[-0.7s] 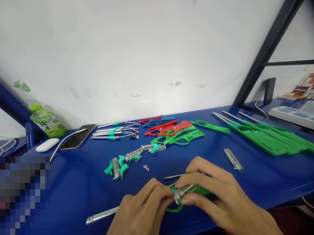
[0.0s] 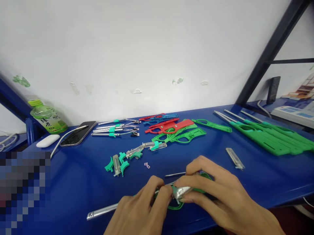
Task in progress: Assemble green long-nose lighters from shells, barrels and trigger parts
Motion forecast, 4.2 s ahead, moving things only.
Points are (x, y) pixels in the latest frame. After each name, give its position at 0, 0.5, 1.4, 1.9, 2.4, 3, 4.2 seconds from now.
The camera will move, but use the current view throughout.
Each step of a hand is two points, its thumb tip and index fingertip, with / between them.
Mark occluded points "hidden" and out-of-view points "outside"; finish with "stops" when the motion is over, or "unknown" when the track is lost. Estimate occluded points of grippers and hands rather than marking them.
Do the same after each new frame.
clear plastic fuel tank: (183, 192) (181, 193) (185, 194) (184, 199) (186, 188) (199, 165) (197, 177)
green lighter shell with trigger: (181, 197) (181, 197) (181, 197) (182, 189) (181, 195) (192, 190) (192, 190)
metal barrel with teal collar: (109, 210) (108, 209) (110, 209) (107, 210) (103, 211) (115, 207) (117, 206)
left hand: (156, 202)/(169, 198) (159, 200)/(169, 193) (158, 195)/(174, 200) unknown
right hand: (183, 192)/(178, 191) (184, 191)/(176, 189) (187, 190)/(179, 186) (187, 190)/(178, 192) (188, 185)/(183, 183) (194, 165)/(196, 173) (194, 176)/(190, 181)

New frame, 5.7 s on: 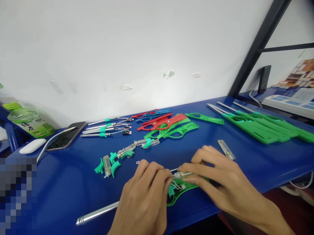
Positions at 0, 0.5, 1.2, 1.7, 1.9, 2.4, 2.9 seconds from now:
clear plastic fuel tank: (184, 174) (189, 170) (188, 172) (188, 172) (189, 174) (188, 181) (189, 182)
metal barrel with teal collar: (108, 209) (93, 215) (97, 214) (100, 207) (100, 208) (100, 206) (102, 206)
left hand: (163, 179)/(171, 183) (146, 186)/(159, 175) (151, 195)/(160, 181) (149, 194)/(161, 181) (148, 196)/(161, 184) stops
right hand: (187, 174)/(179, 174) (185, 174)/(183, 171) (186, 172)/(183, 171) (188, 171)/(185, 171) (190, 172)/(185, 172) (190, 179)/(179, 176) (199, 183)/(178, 176)

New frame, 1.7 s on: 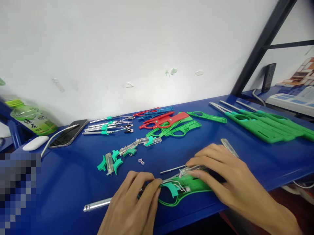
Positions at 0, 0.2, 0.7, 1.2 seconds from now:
clear plastic fuel tank: (191, 170) (192, 172) (191, 179) (192, 180)
right hand: (191, 168)/(188, 169) (193, 170)/(188, 170) (193, 177)/(182, 174) (202, 181)/(180, 174)

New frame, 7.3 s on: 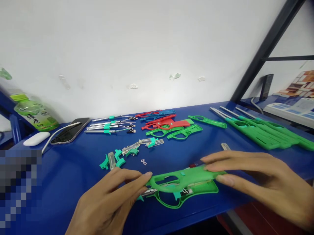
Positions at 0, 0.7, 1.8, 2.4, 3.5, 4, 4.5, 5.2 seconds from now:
green lighter shell with trigger: (184, 193) (184, 192) (183, 193) (185, 192) (176, 200) (171, 197) (168, 197) (166, 191)
metal barrel with teal collar: (140, 196) (91, 208) (123, 199) (99, 200) hidden (74, 231) (72, 234) (99, 212)
green lighter cover shell: (184, 179) (183, 187) (182, 189) (185, 188) (176, 193) hidden hidden hidden
left hand: (139, 188)/(151, 177) (147, 191)/(155, 189) (138, 204)/(147, 179) (143, 196)/(153, 182) unknown
right hand: (217, 179)/(205, 170) (214, 194)/(199, 182) (212, 196)/(199, 186) (211, 195)/(195, 172) (204, 197)/(189, 182) (201, 199)/(183, 186) (194, 201)/(174, 187) (200, 166)/(192, 158)

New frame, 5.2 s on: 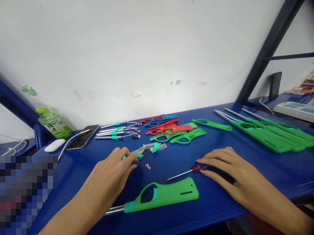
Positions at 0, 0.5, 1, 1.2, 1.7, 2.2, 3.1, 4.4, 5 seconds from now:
green lighter shell with trigger: (167, 195) (167, 195) (167, 195) (167, 195) (167, 195) (167, 195) (176, 192) (168, 194) (168, 194)
metal barrel with teal collar: (114, 210) (114, 210) (114, 210) (114, 210) (114, 210) (114, 210) (107, 211) (102, 212) (102, 213)
screwdriver with red and purple handle: (193, 170) (195, 169) (232, 170) (230, 171) (226, 173) (227, 173) (237, 169) (206, 165) (205, 173)
left hand: (130, 161)/(135, 161) (131, 155)/(136, 160) (165, 184)/(175, 179) (169, 186)/(181, 188) (173, 186)/(185, 189) (171, 187)/(184, 189) (185, 182)/(199, 169) (186, 193)/(191, 181) (187, 197)/(192, 181)
right hand: (204, 170)/(197, 162) (208, 170)/(202, 168) (247, 165)/(247, 156) (247, 166)/(246, 156) (243, 170)/(241, 163) (244, 170)/(242, 162) (249, 158)/(243, 159) (199, 167)/(194, 146) (200, 173)/(197, 158)

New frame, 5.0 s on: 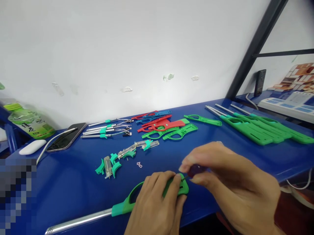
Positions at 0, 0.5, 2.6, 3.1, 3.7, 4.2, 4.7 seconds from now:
metal barrel with teal collar: (86, 220) (82, 221) hidden hidden (77, 234) (76, 233) outside
screwdriver with red and purple handle: (194, 171) (192, 164) (209, 146) (188, 152) (207, 167) (183, 171) (188, 174)
right hand: (189, 171)/(186, 157) (191, 163)/(185, 144) (215, 142)/(220, 142) (196, 154)/(195, 150) (213, 155)/(211, 150) (175, 171)/(163, 173) (193, 159)/(177, 152)

